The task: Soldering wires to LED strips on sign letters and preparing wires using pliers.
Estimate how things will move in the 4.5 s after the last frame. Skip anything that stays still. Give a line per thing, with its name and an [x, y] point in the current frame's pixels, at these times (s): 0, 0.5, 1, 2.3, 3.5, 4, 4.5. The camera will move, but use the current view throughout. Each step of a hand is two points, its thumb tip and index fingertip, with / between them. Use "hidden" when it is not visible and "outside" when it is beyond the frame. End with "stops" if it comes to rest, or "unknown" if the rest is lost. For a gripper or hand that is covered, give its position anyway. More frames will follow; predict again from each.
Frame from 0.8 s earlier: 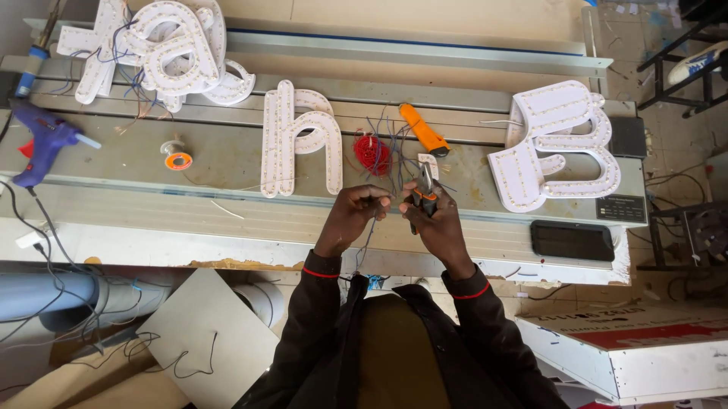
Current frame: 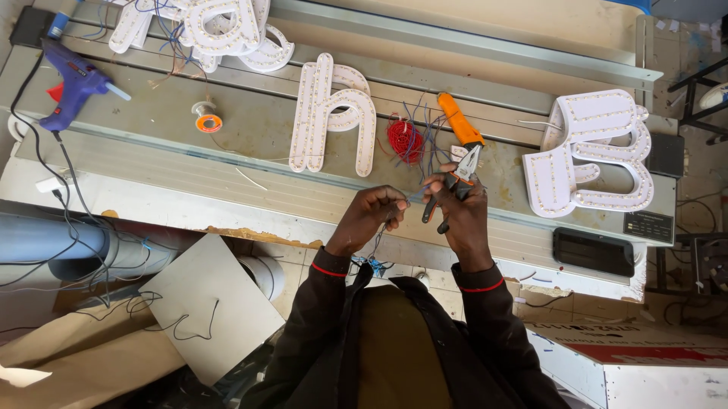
pliers with orange and black handles: [461, 180] [420, 212] [421, 213] [415, 231] [436, 209] [414, 232] [636, 239]
thin blue-gray wire: [394, 211] [405, 197] [406, 215] [399, 227] [422, 206] [397, 225] [288, 176]
left hand: [405, 204]/[409, 205] [403, 199]/[406, 202] [406, 218]/[408, 220] [405, 227]/[412, 238] [418, 206]/[428, 200] [401, 226]/[409, 220] [283, 190]/[289, 200]
right hand: [438, 184]/[443, 168] [411, 222]/[407, 201] [409, 224]/[403, 207] [410, 241]/[409, 233] [420, 202]/[428, 191] [413, 230]/[414, 217] [573, 259]/[575, 255]

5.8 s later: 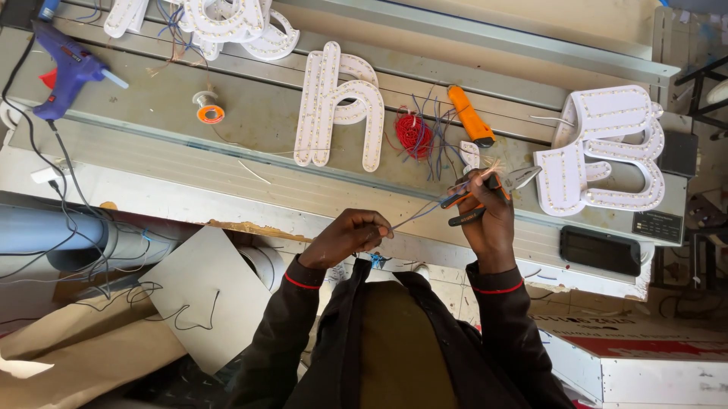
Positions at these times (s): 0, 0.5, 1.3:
pliers with orange and black handles: [495, 190] [431, 226] [418, 209]
thin blue-gray wire: [419, 212] [386, 192] [403, 191]
left hand: [382, 230]/[393, 233] [380, 199]/[392, 191] [406, 199]/[415, 167]
right hand: [475, 180]/[477, 179] [425, 230]/[420, 209] [414, 224]/[413, 186]

